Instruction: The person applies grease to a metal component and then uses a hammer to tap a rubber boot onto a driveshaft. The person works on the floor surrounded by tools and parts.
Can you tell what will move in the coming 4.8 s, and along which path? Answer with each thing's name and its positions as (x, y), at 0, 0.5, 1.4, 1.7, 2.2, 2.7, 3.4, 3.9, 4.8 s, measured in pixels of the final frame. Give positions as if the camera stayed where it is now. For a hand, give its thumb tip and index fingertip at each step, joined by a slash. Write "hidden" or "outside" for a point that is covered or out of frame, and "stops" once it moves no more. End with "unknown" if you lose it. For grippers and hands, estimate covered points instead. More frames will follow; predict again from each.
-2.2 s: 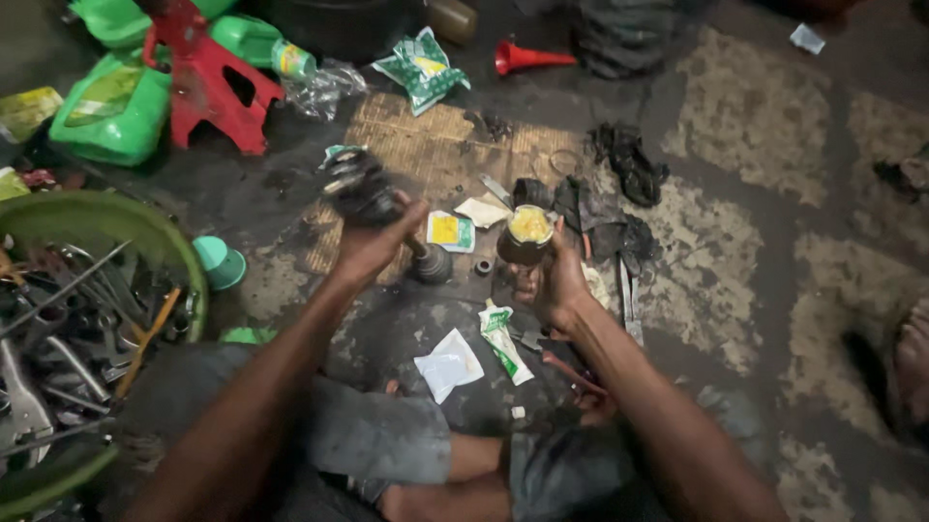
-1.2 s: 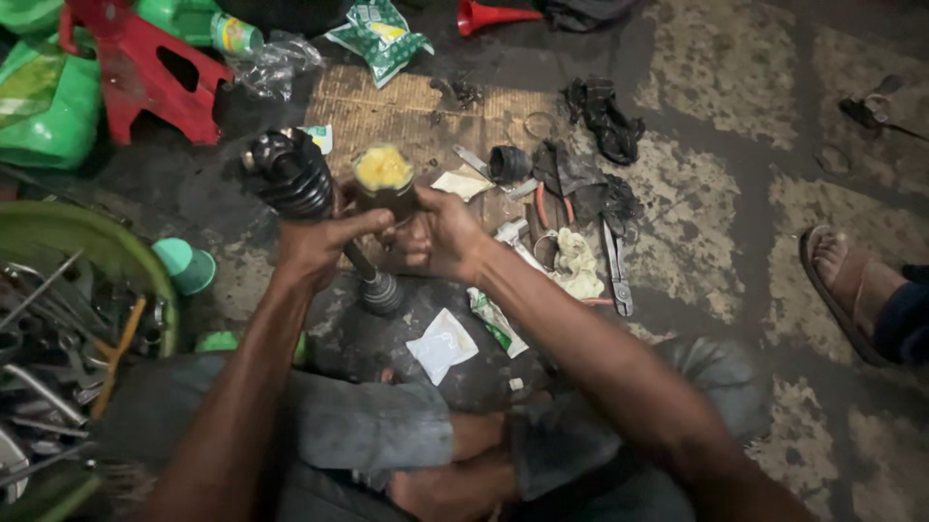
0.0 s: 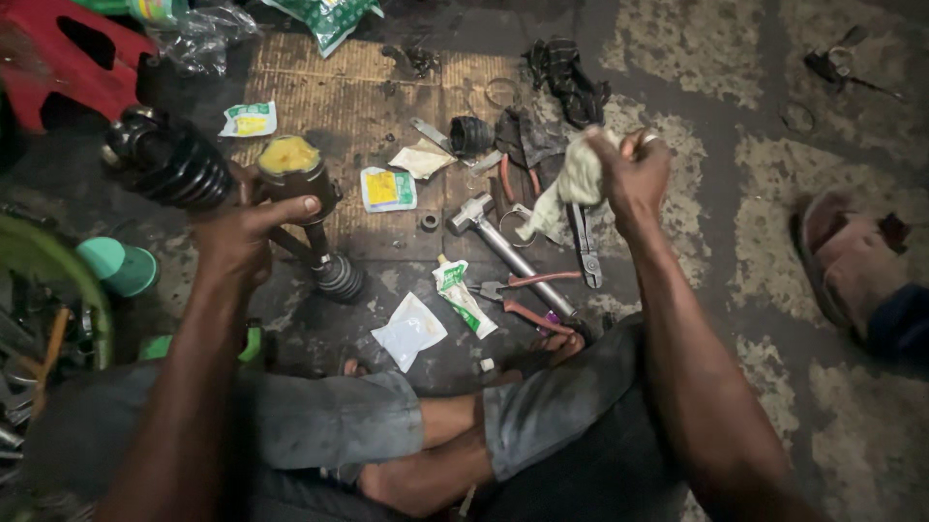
driveshaft with black rubber boots: (239, 203) (234, 204) (214, 200) (225, 200) (225, 200) (232, 205) (235, 205) (242, 204) (230, 206)
grease-filled metal joint housing: (296, 178) (290, 175) (278, 169) (290, 171) (293, 174) (303, 179) (304, 181) (306, 182) (297, 182)
dirty white rag: (569, 186) (558, 222) (567, 241) (567, 241) (567, 241) (567, 241) (567, 241) (567, 241) (570, 252)
white sachet with yellow and green label: (388, 188) (388, 188) (420, 113) (357, 114) (258, 116) stops
crumpled beige packet: (421, 160) (421, 160) (421, 160) (407, 146) (300, 95) stops
steel hammer: (504, 249) (504, 249) (504, 249) (504, 249) (504, 249) (501, 225) (521, 233) (512, 249) (512, 249)
squeezed green and white tube: (463, 296) (463, 296) (463, 296) (463, 296) (463, 296) (463, 296) (463, 296) (450, 276) (418, 273)
left hand: (310, 205)/(282, 165) (305, 201)/(261, 159) (293, 196)/(260, 162) (304, 197)/(257, 178) (311, 203)/(282, 155) (317, 209)/(281, 164) (318, 211)/(281, 153) (319, 207)/(281, 156) (309, 207)/(275, 162)
right hand: (585, 149)/(615, 156) (555, 200)/(583, 207) (425, 136)/(442, 124) (416, 184)/(429, 170) (484, 179)/(466, 159) (521, 253)/(531, 232) (556, 254)/(563, 234) (466, 303)/(480, 286) (567, 253)/(582, 244)

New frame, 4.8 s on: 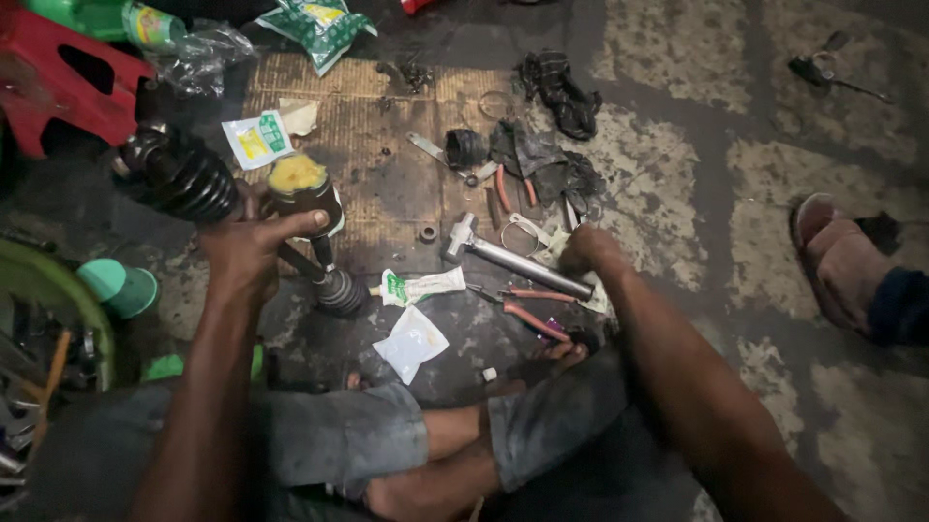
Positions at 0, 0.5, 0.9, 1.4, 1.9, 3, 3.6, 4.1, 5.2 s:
driveshaft with black rubber boots: (239, 220) (274, 225) (259, 244) (325, 211) (352, 208) (234, 206) (260, 190) (290, 269) (275, 257)
grease-filled metal joint housing: (305, 196) (345, 272) (268, 335) hidden hidden (203, 251) (413, 173) (436, 179) (361, 191)
dirty white rag: (570, 261) (560, 193) (504, 249) (463, 257) (479, 236) (586, 253) (582, 244) stops
left hand: (317, 220)/(284, 176) (345, 223)/(318, 173) (356, 224)/(318, 188) (394, 183)/(363, 179) (416, 198)/(392, 179) (337, 195)/(305, 169) (288, 150)/(278, 170) (269, 235)/(258, 244) (391, 238)/(377, 209)
right hand: (566, 263)/(581, 254) (583, 162)/(584, 154) (501, 214)/(508, 200) (442, 222)/(452, 201) (437, 217)/(438, 197) (568, 212)/(563, 198) (404, 216)/(427, 187) (440, 228)/(454, 203) (421, 221)/(441, 202)

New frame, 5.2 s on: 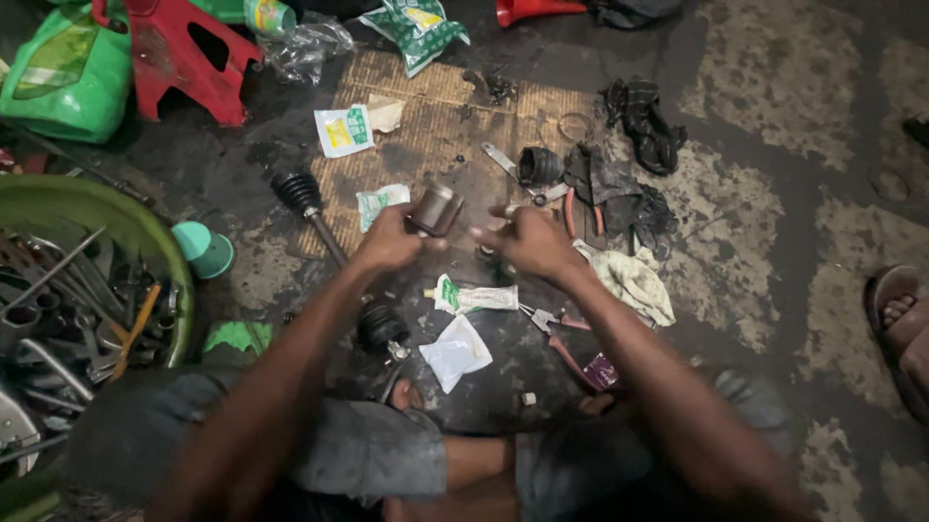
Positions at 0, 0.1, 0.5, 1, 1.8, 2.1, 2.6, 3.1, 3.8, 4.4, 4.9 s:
driveshaft with black rubber boots: (334, 254) (334, 254) (334, 254) (337, 258) (404, 206) (414, 221) (454, 233) (429, 223) (431, 224) (440, 230) (414, 225)
grease-filled metal joint housing: (434, 212) (429, 215) (442, 220) (407, 264) stops
steel hammer: (558, 284) (558, 284) (549, 272) (554, 270) (571, 249) (555, 244) (549, 239) (598, 133) (557, 73) (548, 116) (551, 111)
left hand: (444, 248)/(435, 216) (430, 249)/(421, 213) (417, 248)/(416, 216) (354, 316)/(367, 302) (454, 214)/(428, 168) (461, 230)/(439, 183) (518, 231)/(506, 164) (494, 185)/(480, 150) (494, 185)/(485, 130) (508, 195)/(499, 148) (467, 177)/(470, 141)
right hand: (476, 236)/(498, 219) (510, 250)/(527, 235) (529, 273)/(545, 256) (538, 280)/(552, 263) (549, 265)/(581, 270) (536, 264)/(565, 261) (533, 258)/(557, 251) (572, 160)/(570, 167) (539, 112)/(565, 117) (541, 155)/(576, 129) (530, 152)/(572, 152)

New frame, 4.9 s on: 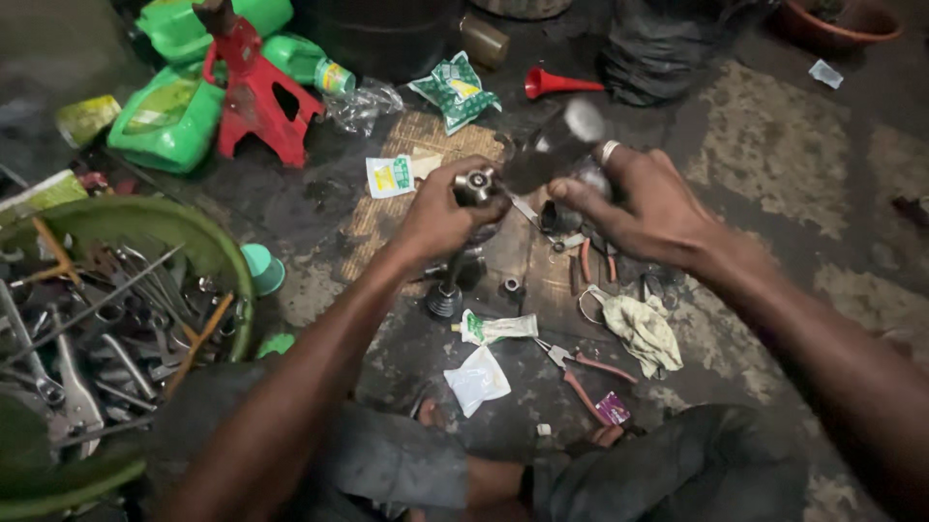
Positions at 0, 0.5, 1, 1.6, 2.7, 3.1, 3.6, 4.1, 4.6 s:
driveshaft with black rubber boots: (460, 244) (482, 242) (484, 251) (493, 248) (491, 247) (491, 251) (486, 248) stops
steel hammer: (578, 160) (605, 191) (596, 173) (681, 65) (695, 39) (680, 95) (606, 211) (601, 151) (577, 182)
left hand: (504, 211)/(508, 183) (531, 192)/(521, 180) (531, 207)/(519, 187) (539, 211)/(531, 191) (539, 213)/(531, 196) (537, 217)/(530, 198) (529, 210)/(525, 191) (530, 211)/(522, 191) (515, 208)/(517, 186)
right hand: (559, 191)/(593, 195) (594, 210)/(616, 199) (582, 197)/(602, 186) (632, 101)/(635, 107) (637, 76)/(634, 99) (587, 151)/(610, 138) (591, 217)/(618, 204) (590, 178)/(620, 176) (568, 197)/(579, 178)

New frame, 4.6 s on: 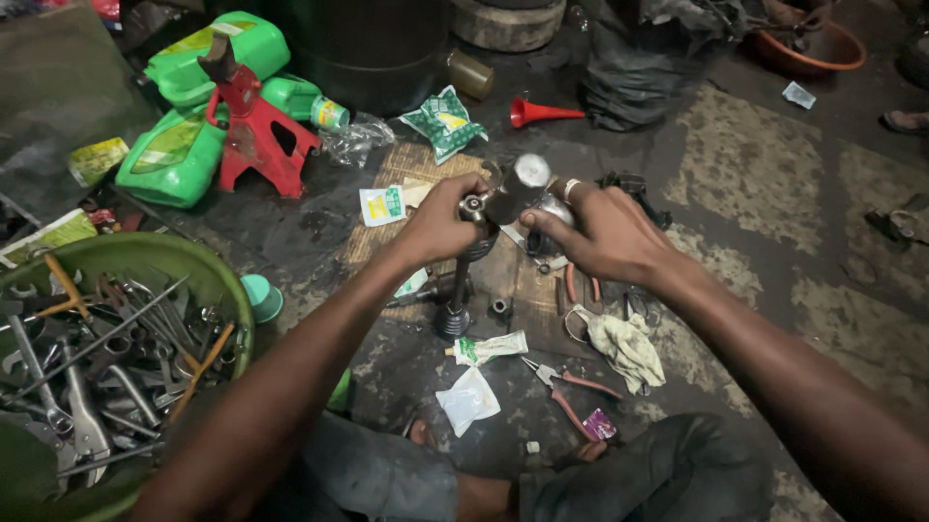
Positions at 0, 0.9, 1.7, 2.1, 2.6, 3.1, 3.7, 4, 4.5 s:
steel hammer: (537, 203) (537, 191) (617, 105) (604, 112) (538, 192) (552, 153) (545, 193) (629, 80) (539, 195)
left hand: (486, 229)/(488, 207) (488, 210)/(497, 201) (470, 174)/(472, 205) (462, 181)/(460, 180) (464, 187)/(454, 176) (476, 184)/(462, 180) (471, 183)/(457, 176) (471, 184)/(457, 176) (460, 183)/(448, 172)
right hand: (527, 218)/(540, 200) (530, 205)/(555, 201) (579, 130)/(590, 141) (576, 142)/(585, 151) (529, 190)/(554, 201) (552, 172)/(580, 176) (544, 185)/(591, 212) (568, 139)/(587, 164) (540, 202)/(574, 215)

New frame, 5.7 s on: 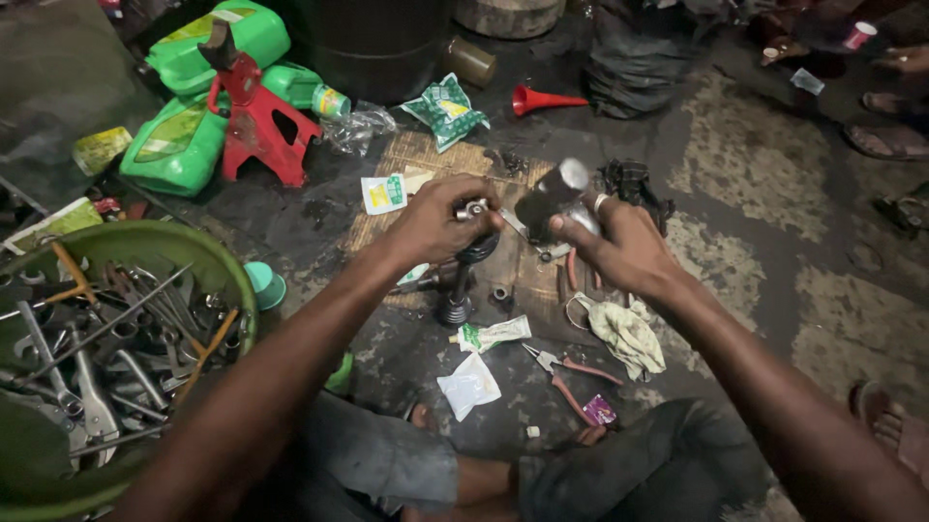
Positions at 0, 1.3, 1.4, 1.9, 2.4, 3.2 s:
driveshaft with black rubber boots: (464, 261) (471, 252) (473, 251) stops
steel hammer: (566, 206) (573, 165) (615, 126) (617, 129) (568, 167) (569, 181)
left hand: (505, 224)/(495, 209) (499, 215)/(507, 178) (501, 213)/(510, 183) (508, 212)/(509, 163) (507, 209)/(517, 165) (515, 211)/(523, 179)
right hand: (557, 221)/(575, 221) (569, 182)/(582, 188) (585, 154)/(592, 150) (552, 163)/(580, 164) (570, 187)/(607, 200) (564, 209)/(600, 210)

